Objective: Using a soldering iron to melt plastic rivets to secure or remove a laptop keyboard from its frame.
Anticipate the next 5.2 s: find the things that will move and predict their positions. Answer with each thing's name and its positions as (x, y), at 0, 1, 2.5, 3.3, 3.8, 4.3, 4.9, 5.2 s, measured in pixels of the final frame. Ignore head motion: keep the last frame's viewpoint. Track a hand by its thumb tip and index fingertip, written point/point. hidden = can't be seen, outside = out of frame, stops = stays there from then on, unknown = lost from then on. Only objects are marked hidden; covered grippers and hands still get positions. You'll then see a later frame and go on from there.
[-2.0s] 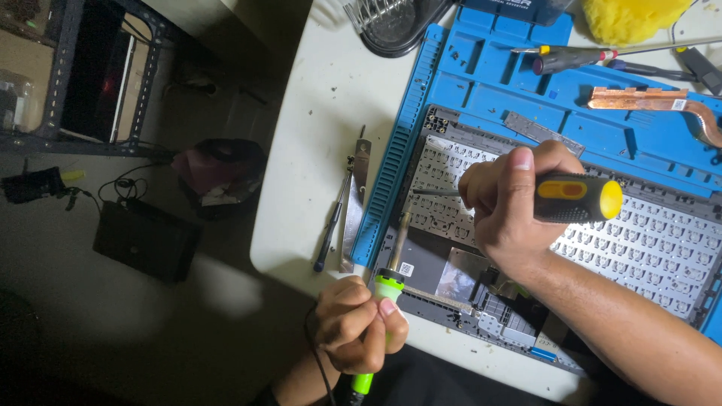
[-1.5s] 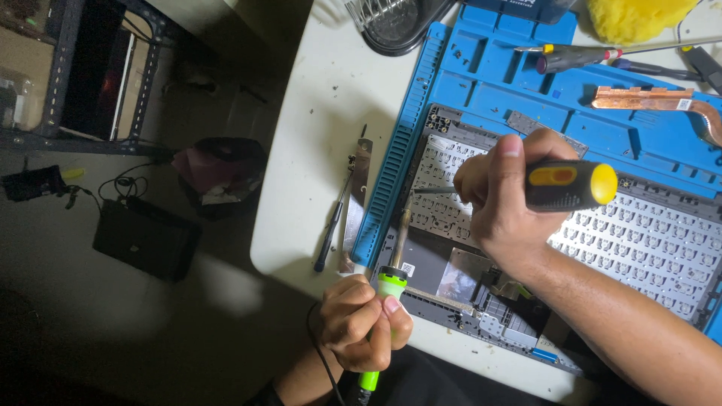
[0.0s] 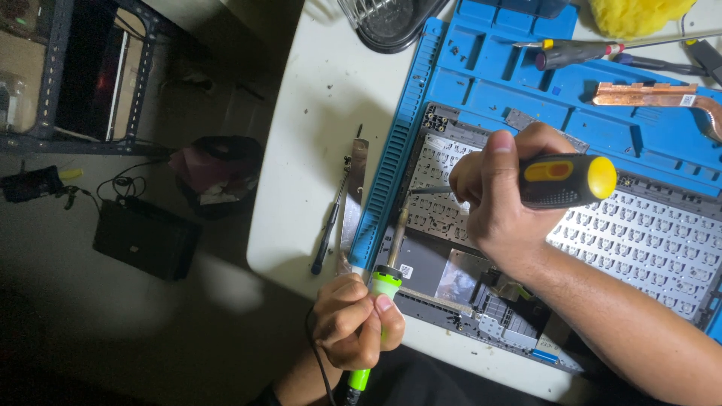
green-handled soldering iron: (386, 280) (384, 279) (337, 275) (338, 277) (338, 280) (345, 284) (346, 286) (343, 298)
black and yellow screwdriver: (536, 183) (534, 183) (537, 184) (553, 177) (593, 236) (550, 233) (525, 219) (526, 203)
left hand: (376, 298)/(376, 321) (374, 296)/(372, 318) (310, 304)/(309, 325) (316, 300)/(310, 322) (315, 297)/(308, 322) (322, 301)/(318, 324) (325, 300)/(322, 323) (323, 313)/(318, 334)
right hand: (503, 136)/(507, 167) (500, 136)/(506, 166) (501, 139)/(508, 170) (521, 131)/(523, 169) (551, 193)/(556, 229) (512, 196)/(517, 224) (490, 180)/(498, 209) (489, 164)/(498, 192)

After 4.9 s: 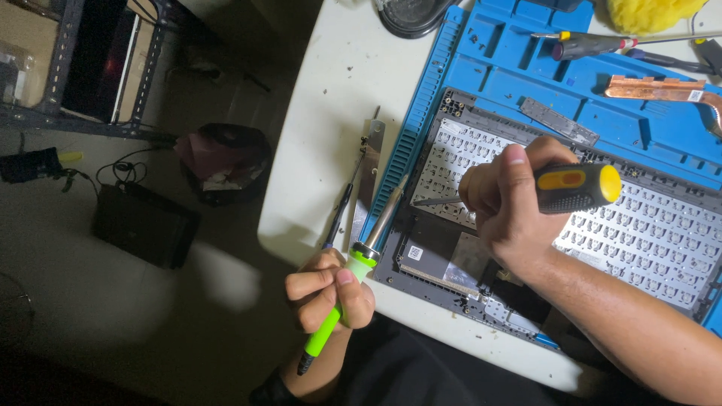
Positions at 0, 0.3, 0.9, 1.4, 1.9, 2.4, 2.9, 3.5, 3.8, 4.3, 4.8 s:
green-handled soldering iron: (361, 259) (358, 271) (357, 269) (357, 269) (356, 269) (358, 269) (357, 276) (355, 270) (360, 266) stops
black and yellow screwdriver: (546, 189) (547, 175) (556, 169) (543, 174) (542, 171) (539, 169) (521, 172) stops
right hand: (513, 151)/(518, 182) (513, 136)/(519, 165) (517, 134)/(524, 164) (503, 140)/(512, 167) (501, 136)/(510, 167) (499, 134)/(508, 166) (479, 139)/(486, 170) stops

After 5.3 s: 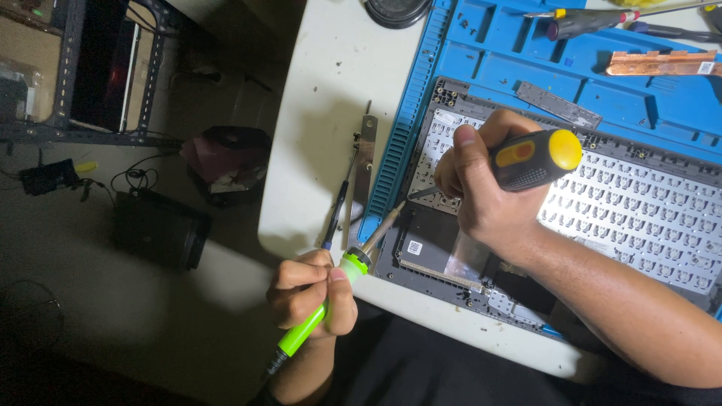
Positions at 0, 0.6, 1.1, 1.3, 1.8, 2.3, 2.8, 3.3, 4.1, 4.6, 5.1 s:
green-handled soldering iron: (354, 264) (354, 264) (355, 262) (346, 268) (287, 243) (293, 236) (289, 239) (293, 239) (303, 238) (294, 237) (302, 232)
black and yellow screwdriver: (509, 162) (509, 166) (511, 164) (512, 163) (513, 163) (514, 166) (554, 153) (479, 225) (439, 236) (635, 180) (617, 146)
left hand: (334, 271)/(327, 291) (333, 273)/(326, 292) (334, 269)/(327, 289) (325, 274)/(315, 294) (255, 255)/(254, 271) (263, 248)/(257, 265) (258, 250)/(255, 266) (268, 252)/(264, 268) (277, 246)/(266, 268) (268, 247)/(263, 262) (282, 242)/(271, 255)
right hand: (463, 129)/(475, 164) (462, 133)/(477, 166) (466, 130)/(480, 162) (466, 130)/(482, 162) (470, 129)/(488, 164) (470, 131)/(485, 166) (509, 118)/(521, 152) (448, 213)/(478, 214) (438, 213)/(441, 217) outside (637, 87)/(621, 138)

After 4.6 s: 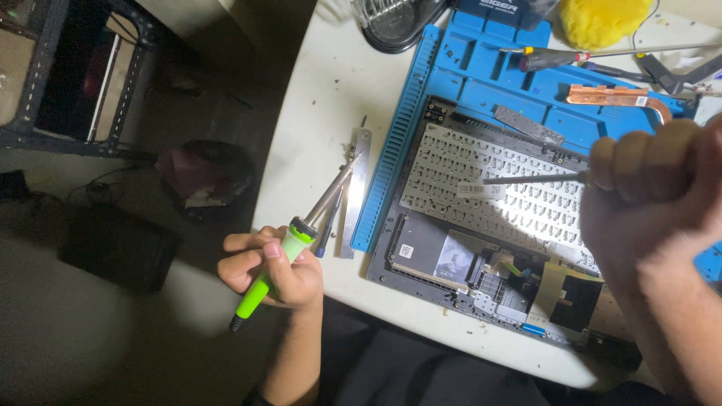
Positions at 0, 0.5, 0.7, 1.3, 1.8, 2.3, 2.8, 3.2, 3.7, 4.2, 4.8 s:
green-handled soldering iron: (298, 236) (305, 232) (306, 231) (309, 230) (309, 229) (311, 228) (312, 229) (312, 230) (320, 233) (372, 229) (377, 229)
black and yellow screwdriver: (604, 177) (585, 153) (597, 147) (597, 162) (589, 161) (591, 159) (598, 155) (597, 163) (589, 159) (572, 138) (582, 155)
left hand: (273, 245)/(265, 261) (287, 240)/(273, 254) (286, 236)/(273, 253) (287, 236)/(273, 253) (289, 234)/(274, 252) (291, 235)/(275, 251) (290, 237)/(277, 253) (292, 237)/(277, 254) (299, 238)/(285, 259) (355, 231)/(338, 248) (362, 228)/(349, 247)
right hand: (717, 126)/(672, 195) (598, 106)/(587, 147) (662, 136)/(585, 150) (704, 173)/(603, 141) (690, 152)/(581, 172) (687, 146)/(576, 171) (693, 140)/(581, 169) (691, 154)/(575, 175) (679, 149)/(563, 172) (647, 118)/(542, 148) (660, 146)/(549, 170)

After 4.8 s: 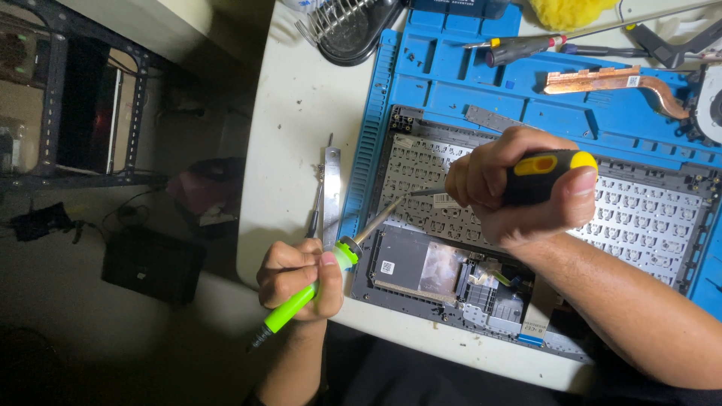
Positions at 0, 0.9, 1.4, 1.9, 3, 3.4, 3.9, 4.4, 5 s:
green-handled soldering iron: (343, 255) (328, 255) (321, 256) (321, 259) (322, 259) (323, 259) (343, 255) (347, 254) (349, 253)
black and yellow screwdriver: (520, 179) (529, 169) (521, 164) (526, 158) (523, 161) (518, 165) (513, 171) stops
left hand: (328, 255)/(314, 276) (305, 262)/(296, 281) (299, 264)/(290, 285) (298, 266)/(289, 287) (300, 266)/(291, 287) (300, 265)/(293, 286) (324, 257)/(315, 280) (330, 258)/(317, 279) (333, 257)/(321, 279)
right hand: (588, 176)/(497, 191) (602, 157)/(509, 177) (593, 144)/(503, 172) (600, 134)/(505, 166) (595, 139)/(505, 169) (588, 148)/(501, 172) (576, 165)/(490, 183) (575, 165)/(489, 185) (577, 156)/(492, 181)

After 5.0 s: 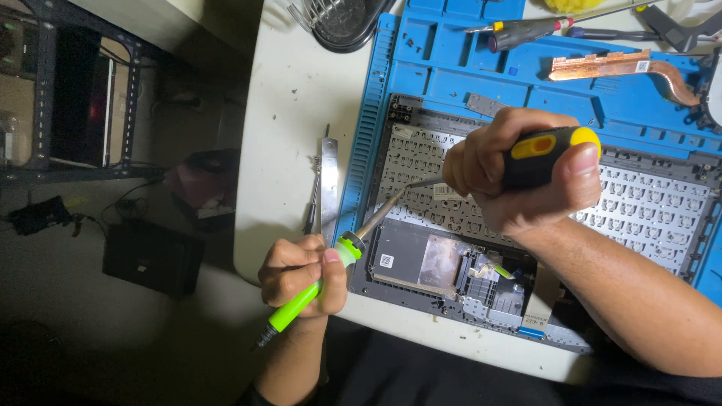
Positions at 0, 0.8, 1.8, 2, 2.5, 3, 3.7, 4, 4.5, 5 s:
green-handled soldering iron: (347, 248) (345, 250) (348, 248) (347, 248) (348, 247) (346, 248) (346, 248) (345, 246) (311, 252) (301, 252)
left hand: (331, 252)/(319, 275) (324, 255)/(311, 276) (330, 253)/(316, 276) (327, 253)/(314, 276) (331, 253)/(318, 275) (327, 253)/(314, 276) (327, 253)/(313, 277) (329, 253)/(314, 276) (288, 262)/(281, 287) (274, 262)/(270, 292)

